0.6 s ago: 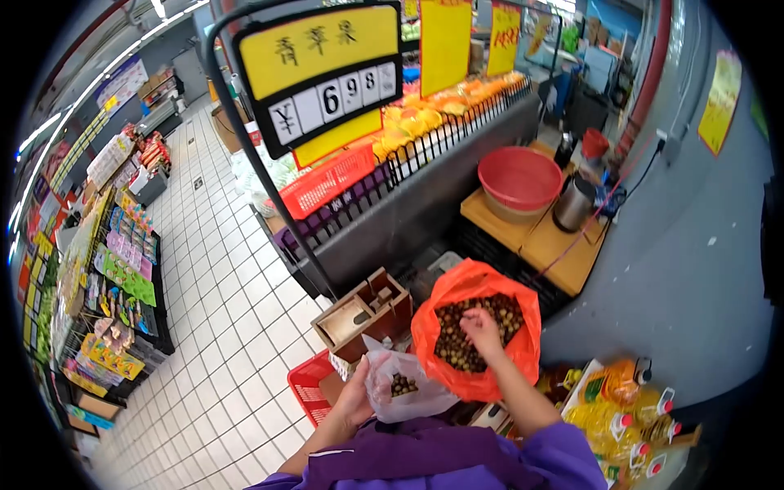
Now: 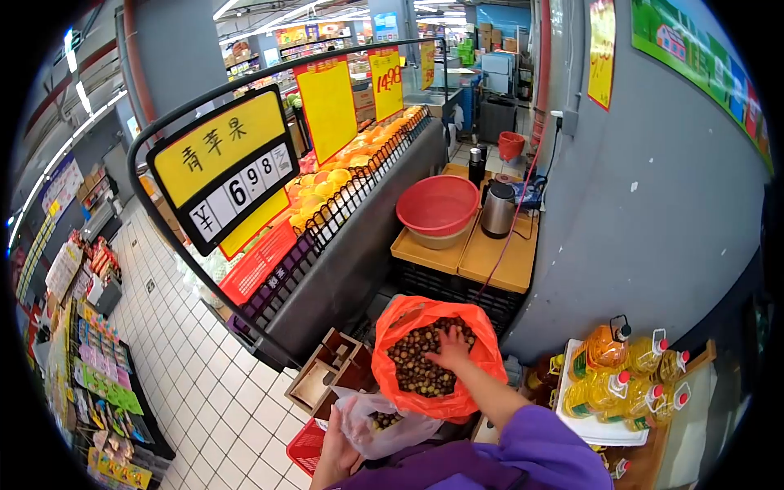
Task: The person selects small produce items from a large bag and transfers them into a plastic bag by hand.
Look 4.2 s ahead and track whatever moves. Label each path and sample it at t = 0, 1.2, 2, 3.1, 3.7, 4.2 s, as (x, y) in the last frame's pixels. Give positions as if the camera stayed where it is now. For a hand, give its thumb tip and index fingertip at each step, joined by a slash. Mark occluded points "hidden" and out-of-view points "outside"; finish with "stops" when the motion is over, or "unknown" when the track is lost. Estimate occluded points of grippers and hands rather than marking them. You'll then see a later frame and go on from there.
right hand: (427, 353)/(438, 330) (439, 340)/(437, 331) (437, 336)/(437, 329) (423, 344)/(426, 341) (418, 340)/(425, 341) (394, 356)/(395, 338)

